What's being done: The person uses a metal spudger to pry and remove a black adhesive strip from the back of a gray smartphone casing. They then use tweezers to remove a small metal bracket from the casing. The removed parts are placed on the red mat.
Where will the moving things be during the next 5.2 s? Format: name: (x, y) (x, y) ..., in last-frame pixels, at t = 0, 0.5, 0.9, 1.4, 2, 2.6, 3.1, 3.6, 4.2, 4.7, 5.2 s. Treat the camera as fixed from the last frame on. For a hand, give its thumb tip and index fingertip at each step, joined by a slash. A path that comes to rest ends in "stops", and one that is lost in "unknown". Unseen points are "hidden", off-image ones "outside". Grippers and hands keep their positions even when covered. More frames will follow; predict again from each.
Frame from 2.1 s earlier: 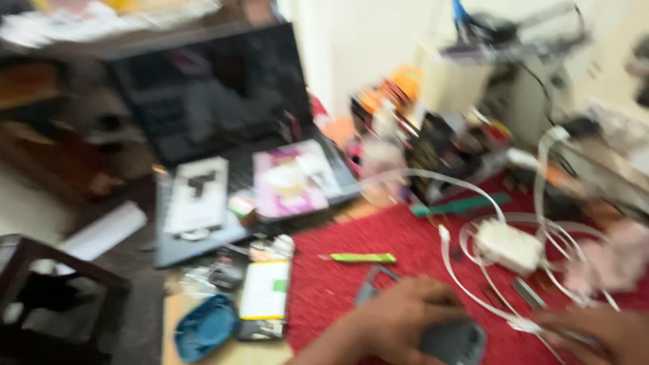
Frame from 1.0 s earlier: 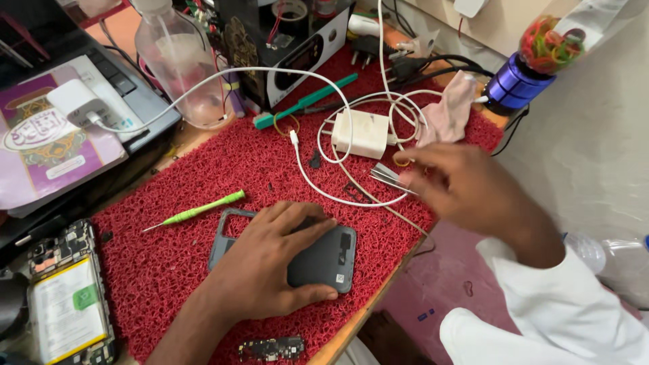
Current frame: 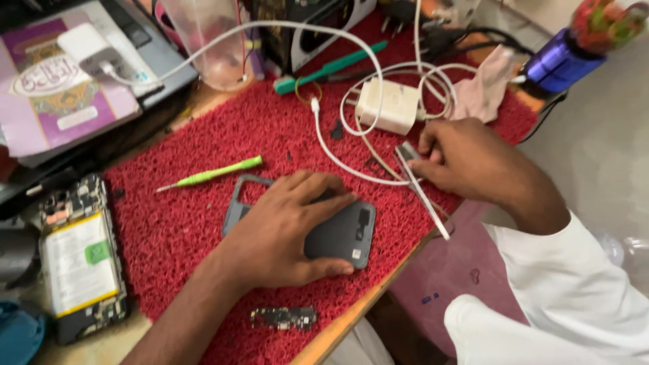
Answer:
flat metal spudger blade: (411, 154) (394, 214) (362, 226) (360, 226) (356, 231) (358, 232) (367, 231) (361, 232) (370, 228) (377, 231) (375, 232)
left hand: (351, 278)/(350, 198) (347, 275)/(347, 197) (342, 281)/(343, 203) (345, 279)/(344, 205) (343, 283)/(343, 207) (343, 284)/(344, 210) (345, 281)/(345, 207) (347, 279)/(344, 209) (359, 276)/(350, 221) (357, 281)/(347, 224) (359, 281)/(348, 227)
right hand: (416, 169)/(427, 153) (417, 230)/(417, 205) (402, 253)/(389, 222) (395, 241)/(388, 216) (389, 250)/(380, 229) (388, 254)/(378, 233) (400, 248)/(388, 228) (391, 253)/(382, 233) (402, 251)/(390, 229) (407, 256)/(394, 228) (406, 257)/(391, 230)

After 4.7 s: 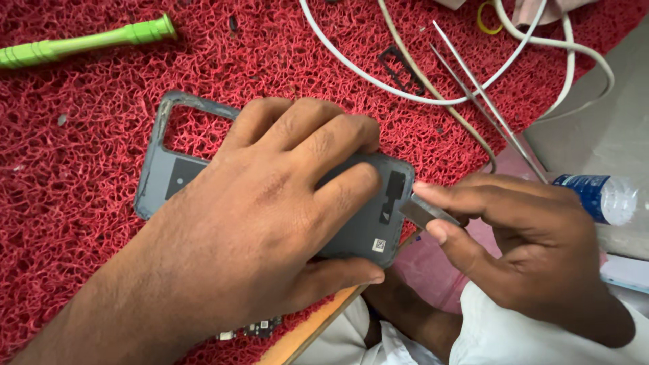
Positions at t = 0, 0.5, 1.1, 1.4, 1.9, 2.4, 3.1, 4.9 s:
flat metal spudger blade: (427, 214) (426, 219) (428, 218) (427, 222) (424, 224) (432, 222) (428, 227) hidden
right hand: (435, 232)/(426, 188) (435, 235)/(423, 193) (441, 230)/(429, 195) (440, 234)/(426, 198) (434, 235)/(418, 201) (439, 233)/(427, 199) (438, 242)/(421, 206) unknown

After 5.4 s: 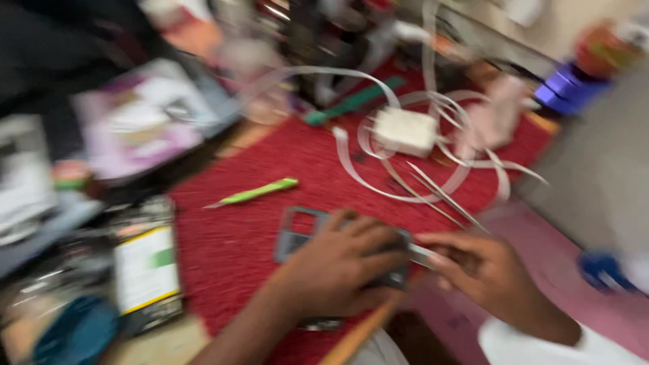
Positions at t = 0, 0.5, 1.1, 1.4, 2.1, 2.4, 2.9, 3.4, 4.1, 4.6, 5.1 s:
flat metal spudger blade: (423, 255) (417, 260) (415, 264) (417, 264) (415, 268) (415, 268) (417, 273) (418, 276) (417, 267) stops
left hand: (382, 301)/(396, 268) (392, 297)/(396, 275) (394, 297)/(395, 273) (393, 297)/(394, 272) (393, 300)/(391, 278) (391, 299)/(396, 277) (387, 299)/(397, 276) (392, 300)/(398, 281) (393, 300)/(391, 277) (392, 299)/(394, 256) (392, 300)/(389, 252)
right hand: (440, 269)/(428, 248) (425, 268)/(411, 248) (427, 272)/(412, 255) (429, 271)/(414, 253) (425, 274)/(408, 258) (423, 274)/(409, 259) (428, 274)/(409, 263) (429, 277)/(411, 267) (429, 273)/(413, 254) (427, 281)/(407, 265) (427, 269)/(408, 251)

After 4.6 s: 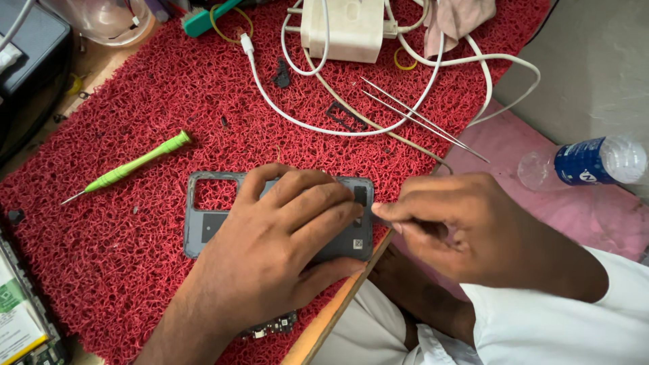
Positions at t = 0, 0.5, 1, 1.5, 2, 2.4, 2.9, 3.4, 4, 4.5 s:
gray smartphone back cover: (280, 217) (276, 216) (276, 216) (276, 217) (276, 215) (275, 215) (275, 215) (273, 213) (272, 213) (269, 209)
flat metal spudger blade: (389, 220) (388, 216) (387, 221) (385, 231) (381, 234) (380, 235) (381, 240) (381, 238) (389, 238) (392, 234)
left hand: (357, 272)/(357, 212) (358, 274)/(350, 206) (355, 273)/(347, 213) (356, 272)/(347, 210) (351, 273)/(346, 215) (354, 271)/(346, 215) (353, 270)/(345, 214) (352, 271)/(344, 211) (351, 273)/(341, 213) (353, 258)/(337, 202)
right hand: (404, 234)/(377, 215) (405, 218)/(378, 197) (403, 226)/(375, 208) (399, 238)/(370, 220) (397, 242)/(365, 228) (392, 242)/(365, 228) (391, 249)/(371, 230) (391, 247)/(373, 225) (400, 239)/(392, 229) (411, 229)/(391, 220)

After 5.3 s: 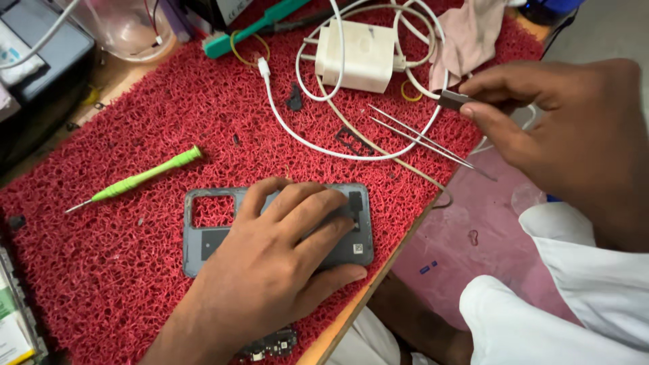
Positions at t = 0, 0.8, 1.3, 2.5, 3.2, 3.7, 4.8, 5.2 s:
flat metal spudger blade: (457, 102) (396, 105) stops
metal tweezers: (432, 145) (421, 140) (433, 210) (423, 234) (423, 237) (421, 235) (422, 241) (420, 243)
right hand: (462, 111)/(463, 91) (413, 159)/(418, 123) (442, 227)/(408, 203) (419, 251)/(402, 232) (425, 256)/(403, 239) (426, 252)/(400, 237) (422, 261)/(400, 239) (412, 261)/(389, 237)

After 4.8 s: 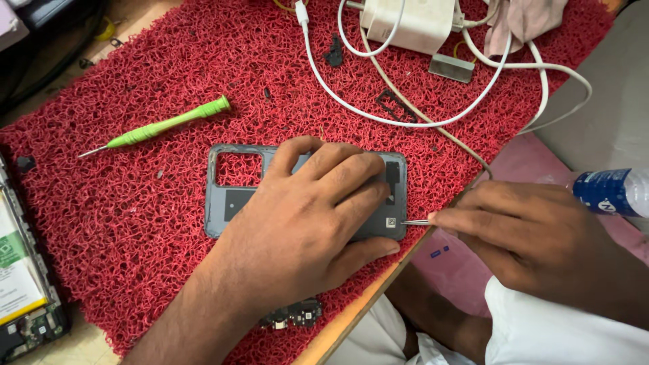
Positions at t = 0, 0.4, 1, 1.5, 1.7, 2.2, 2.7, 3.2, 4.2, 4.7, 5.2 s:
metal tweezers: (462, 222) (462, 224) (445, 219) (427, 207) (430, 204) (424, 199) (464, 175) (467, 180) (458, 184) (451, 181) (453, 175)
left hand: (392, 255)/(381, 194) (396, 257)/(384, 196) (387, 239)/(388, 212) (363, 222)/(370, 206) (369, 212)/(371, 202) (373, 214)/(356, 206) (368, 220)/(366, 203) (366, 227)/(373, 208) (361, 233)/(373, 204) (371, 219)/(371, 197) (370, 221)/(372, 206)
right hand: (460, 243)/(441, 219) (451, 242)/(432, 215) (423, 233)/(419, 205) (460, 208)/(464, 152) (488, 214)/(493, 136) (437, 219)/(439, 196) (464, 192)/(445, 152) (461, 201)/(449, 162) (462, 209)/(434, 170) (461, 224)/(430, 167) (469, 219)/(430, 163)

